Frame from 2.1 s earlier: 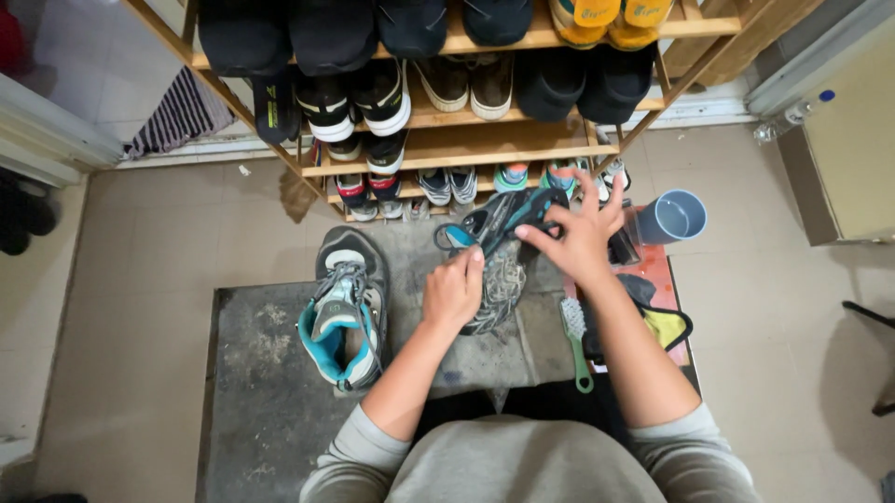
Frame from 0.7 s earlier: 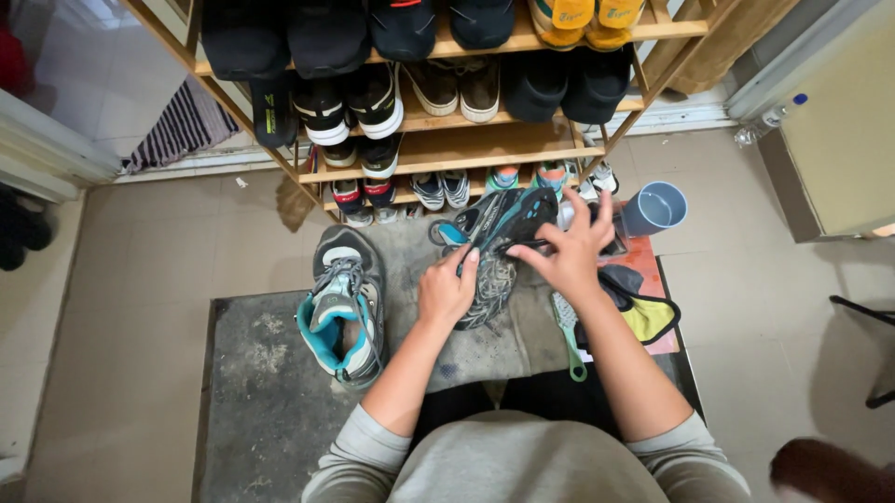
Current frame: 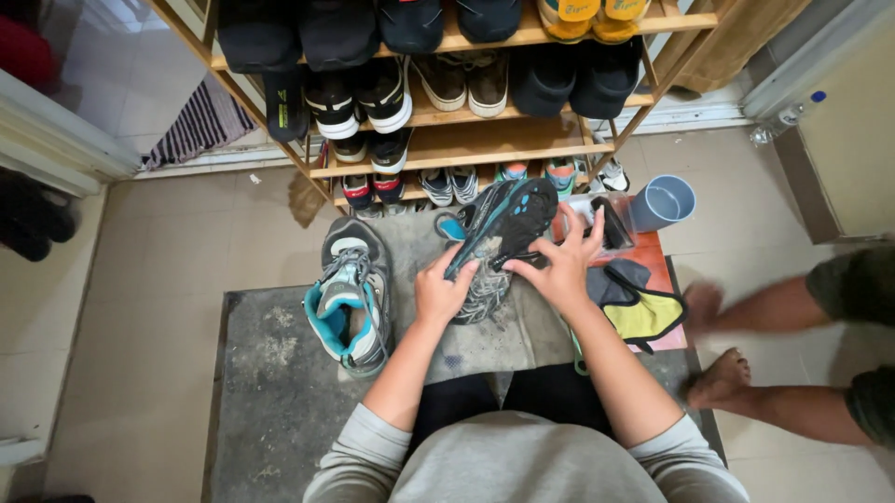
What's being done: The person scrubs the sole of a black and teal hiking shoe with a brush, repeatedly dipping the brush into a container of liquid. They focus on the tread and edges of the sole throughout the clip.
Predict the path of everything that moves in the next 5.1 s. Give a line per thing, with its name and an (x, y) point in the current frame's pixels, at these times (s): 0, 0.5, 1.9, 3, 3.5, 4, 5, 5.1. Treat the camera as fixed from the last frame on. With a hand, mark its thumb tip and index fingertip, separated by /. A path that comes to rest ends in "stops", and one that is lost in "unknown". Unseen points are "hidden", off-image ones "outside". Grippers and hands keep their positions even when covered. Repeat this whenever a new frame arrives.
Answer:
black and teal hiking shoe: (495, 243) (494, 244) (484, 271) stops
thin black brush: (523, 260) (502, 292) (521, 263) (519, 265) (517, 272) (507, 281) (516, 275) (502, 289)
left hand: (474, 263)/(462, 242) (471, 264)/(462, 247) (469, 298)/(453, 276) (477, 299)/(456, 275) (473, 298)/(453, 276) stops
right hand: (507, 263)/(533, 248) (479, 303)/(502, 283) (503, 261)/(535, 262) (518, 266)/(535, 282) (516, 272)/(535, 287) (508, 283)/(515, 293) (518, 278)/(527, 288) (506, 294)/(519, 305)

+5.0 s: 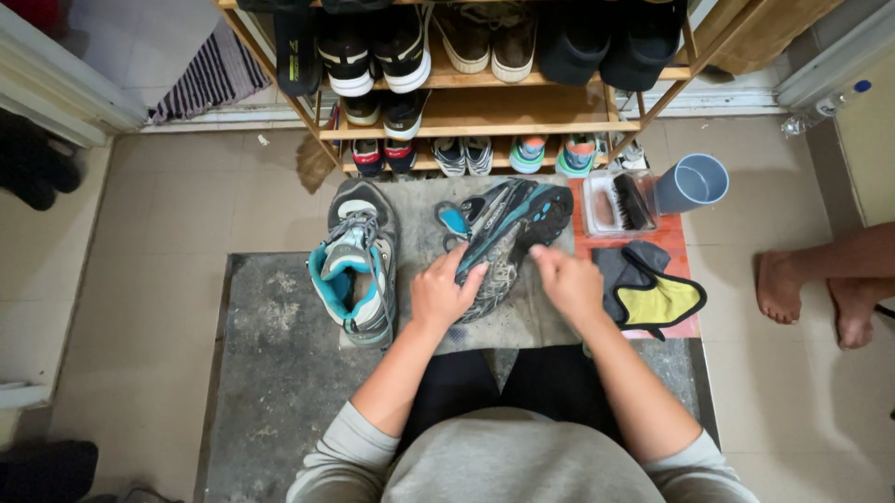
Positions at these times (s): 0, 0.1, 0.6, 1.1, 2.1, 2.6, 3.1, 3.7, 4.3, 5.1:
thin black brush: (531, 251) (516, 264) (524, 261) (532, 254) (618, 219) (627, 218) (616, 215) (564, 231) (550, 244) (570, 232)
right hand: (533, 254)/(541, 266) (520, 269)/(532, 283) (524, 265)/(543, 277) (537, 260)/(557, 273) (633, 237)/(623, 222) (639, 243)/(637, 217) (624, 227)/(623, 216) (549, 229)/(579, 222) (528, 245)/(555, 231) (555, 228)/(584, 226)

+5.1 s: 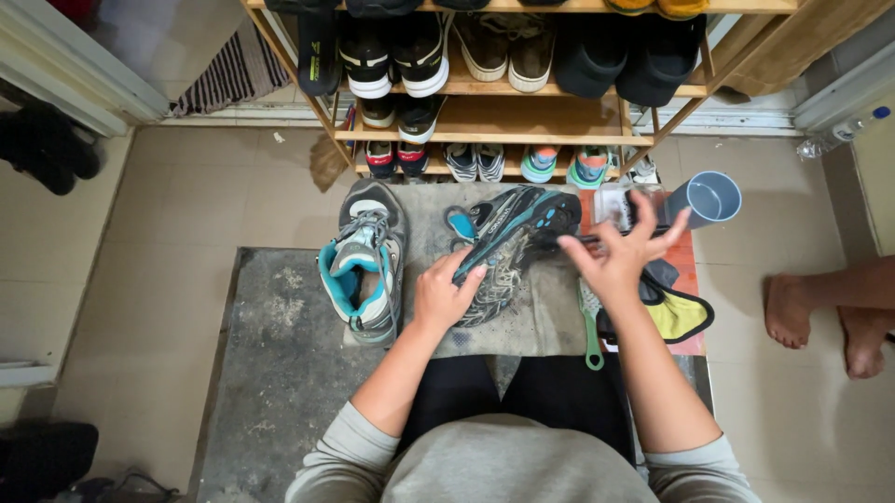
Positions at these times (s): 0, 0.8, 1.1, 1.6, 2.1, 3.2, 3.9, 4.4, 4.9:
thin black brush: (579, 240) (577, 239) (571, 241) (546, 260) (560, 241) (569, 239) (557, 268) (560, 262) (577, 255)
right hand: (564, 235)/(592, 235) (559, 232)/(590, 229) (556, 236)/(590, 235) (524, 268)/(552, 255) (537, 240)/(572, 231) (551, 238)/(587, 238) (534, 268)/(563, 259) (539, 262)/(571, 255) (565, 249)/(595, 259)

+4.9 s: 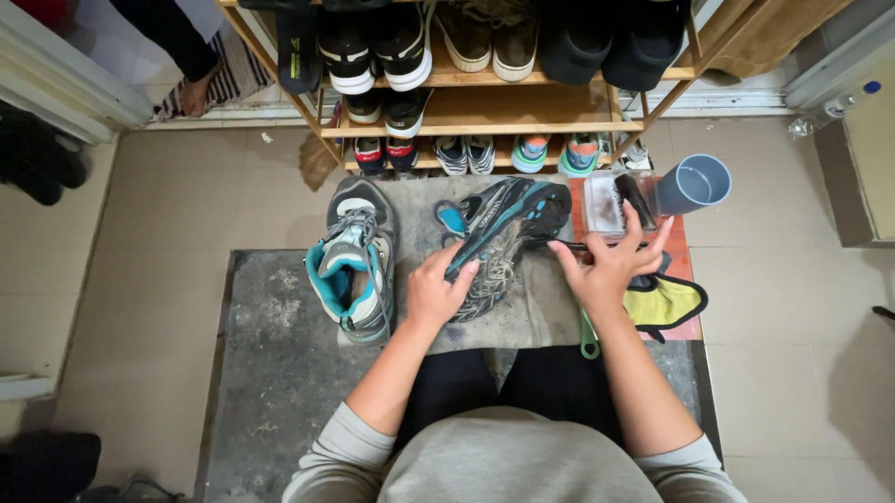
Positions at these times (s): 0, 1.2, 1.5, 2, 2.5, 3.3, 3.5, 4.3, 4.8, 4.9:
thin black brush: (568, 246) (561, 254) (568, 250) (535, 274) (546, 261) (543, 269) (545, 266) (529, 277) (548, 261) (524, 279)
right hand: (556, 240)/(587, 249) (545, 252)/(576, 253) (554, 249)/(583, 253) (516, 276)/(549, 273) (527, 263)/(562, 263) (523, 268)/(557, 267) (523, 271)/(555, 266) (505, 278)/(535, 268) (529, 262)/(559, 255) (498, 283)/(527, 268)

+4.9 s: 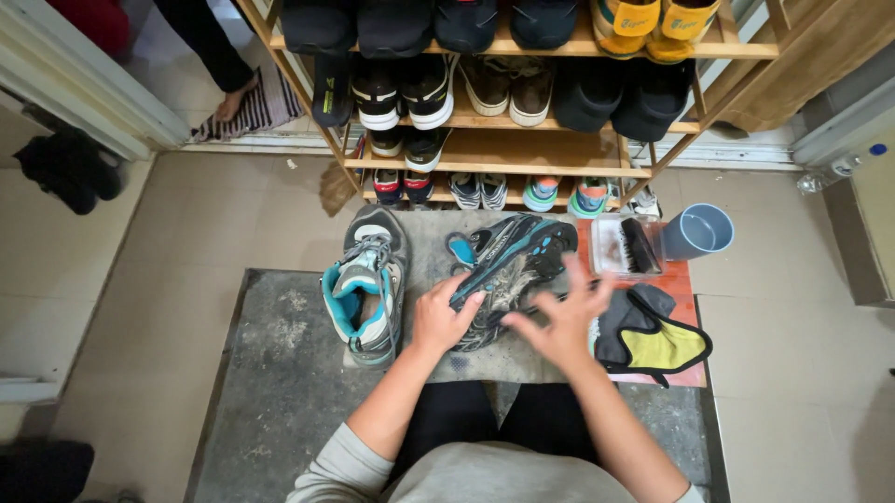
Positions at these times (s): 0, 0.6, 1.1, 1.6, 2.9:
thin black brush: (529, 312) (552, 295) (526, 316) (552, 295) (532, 306)
right hand: (503, 314)/(531, 301) (535, 298)/(563, 292) (498, 321)/(526, 308) (530, 291)/(562, 291) (505, 308)/(532, 297)

